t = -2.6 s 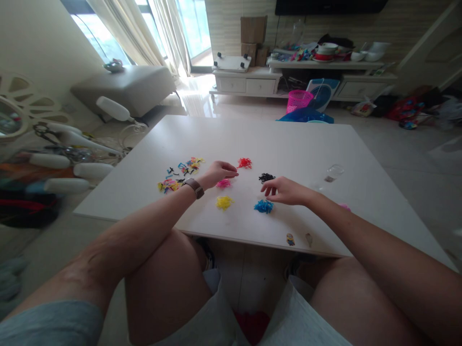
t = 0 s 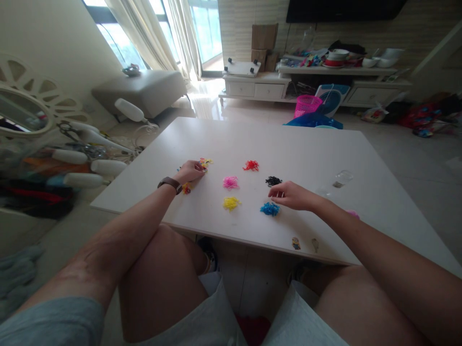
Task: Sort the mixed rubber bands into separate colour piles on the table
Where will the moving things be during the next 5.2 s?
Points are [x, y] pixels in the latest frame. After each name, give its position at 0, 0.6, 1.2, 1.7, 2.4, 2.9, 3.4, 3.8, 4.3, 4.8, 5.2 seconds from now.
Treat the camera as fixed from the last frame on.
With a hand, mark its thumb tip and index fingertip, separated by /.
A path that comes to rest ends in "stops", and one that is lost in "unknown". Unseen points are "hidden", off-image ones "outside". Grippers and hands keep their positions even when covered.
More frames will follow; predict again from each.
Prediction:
blue rubber band: hidden hidden hidden hidden hidden hidden hidden [227, 171] [257, 185] [258, 188] [270, 201]
yellow rubber band: hidden hidden hidden hidden hidden hidden hidden [226, 172] [256, 186] [255, 188] [247, 188]
black rubber band: hidden hidden hidden hidden hidden hidden hidden [228, 171] [258, 184] [257, 186] [249, 187]
left hand: [205, 174]/[204, 172] [197, 167]/[193, 168] [190, 167]/[188, 166] [191, 170]/[192, 166] [189, 171]/[189, 169] [189, 171]/[189, 170] [193, 166]/[192, 167] [227, 173]/[225, 172] [257, 187]/[255, 186] [258, 189]/[255, 188] [247, 189]/[246, 188]
right hand: [272, 200]/[270, 202] [272, 201]/[270, 202] [273, 200]/[270, 201] [272, 201]/[270, 202] [273, 201]/[270, 202] [273, 201]/[269, 203] [272, 202]/[269, 202] [271, 201]/[267, 200] [268, 202]/[254, 191] [267, 202]/[255, 195] [272, 202]/[281, 206]

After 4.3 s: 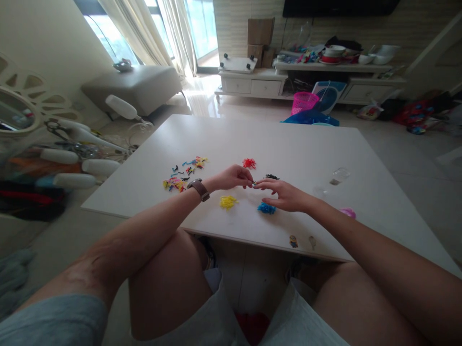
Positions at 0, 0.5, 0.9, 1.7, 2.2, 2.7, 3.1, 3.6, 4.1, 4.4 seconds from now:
blue rubber band: [254, 184] [255, 186] [268, 199] [269, 202] hidden hidden hidden hidden hidden hidden
yellow rubber band: [253, 185] [252, 186] [244, 187] [235, 192] [230, 200] hidden hidden hidden hidden hidden
black rubber band: [255, 183] [254, 185] [246, 185] [236, 190] [231, 197] [231, 198] [238, 197] [243, 200] [269, 179] hidden
left hand: [254, 186]/[252, 184] [255, 188]/[253, 187] [244, 187]/[243, 187] [234, 194]/[234, 192] [228, 203]/[231, 199] [227, 204]/[229, 198] [236, 202]/[236, 198] [241, 206]/[242, 201] [232, 174]/[232, 171] [201, 160]/[202, 157]
right hand: [265, 200]/[251, 190] [264, 200]/[252, 193] [269, 201]/[278, 204] [272, 204]/[280, 203] [272, 205]/[278, 205] [271, 204]/[278, 204] [261, 208]/[248, 201] [254, 214]/[241, 205] [272, 184]/[266, 178] [278, 183]/[278, 175]

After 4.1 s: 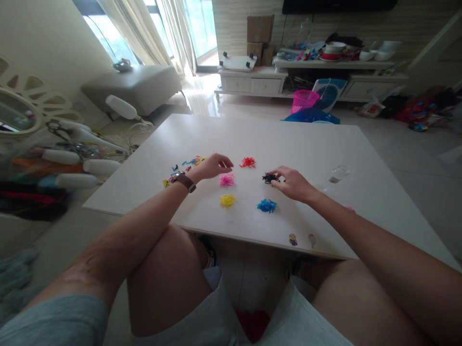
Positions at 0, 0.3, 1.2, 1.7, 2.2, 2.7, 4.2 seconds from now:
left hand: [231, 172]/[232, 170] [201, 159]/[202, 156] [192, 173]/[189, 170] [192, 168]/[188, 168] [190, 165]/[186, 164] [190, 166]/[188, 163] [260, 189]/[256, 185]
right hand: [272, 182]/[266, 176] [278, 181]/[278, 173] [278, 180]/[277, 176] [278, 179]/[277, 177] [278, 181]/[276, 180] [278, 181]/[276, 181] [261, 189]/[256, 190]

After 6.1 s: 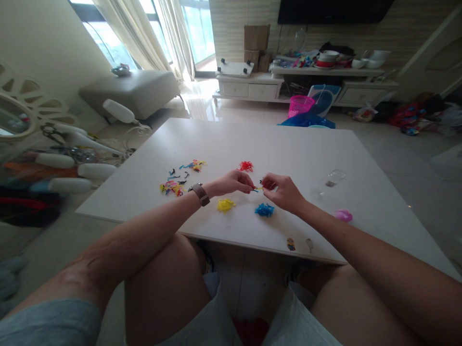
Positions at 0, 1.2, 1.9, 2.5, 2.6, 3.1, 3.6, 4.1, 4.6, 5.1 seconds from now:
blue rubber band: [256, 190] [246, 182] [249, 187] [266, 197] [268, 203] hidden hidden hidden hidden hidden
black rubber band: [256, 187] [246, 182] [250, 183] [248, 184] [248, 185] [249, 186] [249, 189] [250, 188] [269, 181] hidden
red rubber band: hidden [245, 179] [248, 181] [246, 183] [247, 183] [246, 187] stops
left hand: [254, 192]/[254, 188] [246, 184]/[244, 180] [248, 188]/[247, 184] [248, 188]/[246, 185] [248, 188]/[246, 185] [248, 190]/[247, 187] [249, 194]/[248, 190] [248, 192]/[247, 189] stops
right hand: [264, 190]/[262, 189] [255, 194]/[250, 191] [254, 196]/[247, 194] [266, 197]/[275, 205] [268, 202]/[278, 208] [265, 199]/[261, 197] [259, 209]/[244, 195] [260, 198]/[250, 192] [271, 186]/[269, 182] [273, 187]/[271, 183]

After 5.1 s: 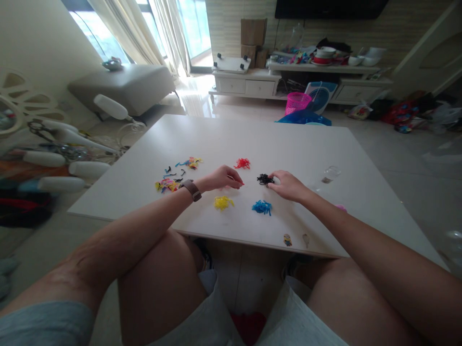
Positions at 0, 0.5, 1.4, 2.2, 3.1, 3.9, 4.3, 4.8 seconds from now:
red rubber band: [243, 185] [244, 184] [247, 187] [251, 185] stops
left hand: [243, 187]/[241, 185] [244, 188]/[243, 185] [248, 190]/[247, 187] [249, 191]/[251, 186] stops
right hand: [269, 183]/[268, 180] [255, 197]/[245, 185] [254, 193]/[246, 189] [254, 188]/[252, 190] [256, 188]/[252, 189] [254, 186]/[253, 185] stops

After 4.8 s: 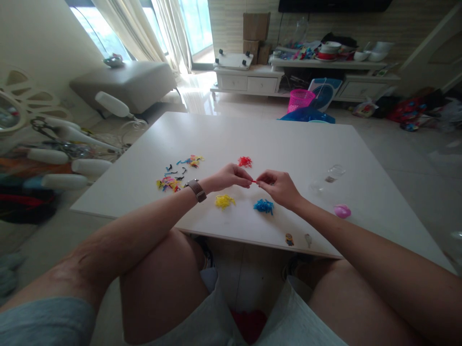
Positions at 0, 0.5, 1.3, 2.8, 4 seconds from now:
red rubber band: [255, 182] [237, 161] hidden hidden hidden
black rubber band: hidden hidden hidden [189, 164] [265, 177]
left hand: [252, 186]/[253, 183] [239, 161]/[235, 161] [213, 150]/[210, 147] [192, 168]/[192, 165] [248, 186]/[249, 181]
right hand: [257, 183]/[256, 184] [261, 180]/[259, 180] [265, 181]/[262, 183] [265, 186]/[262, 188] [270, 180]/[265, 178]

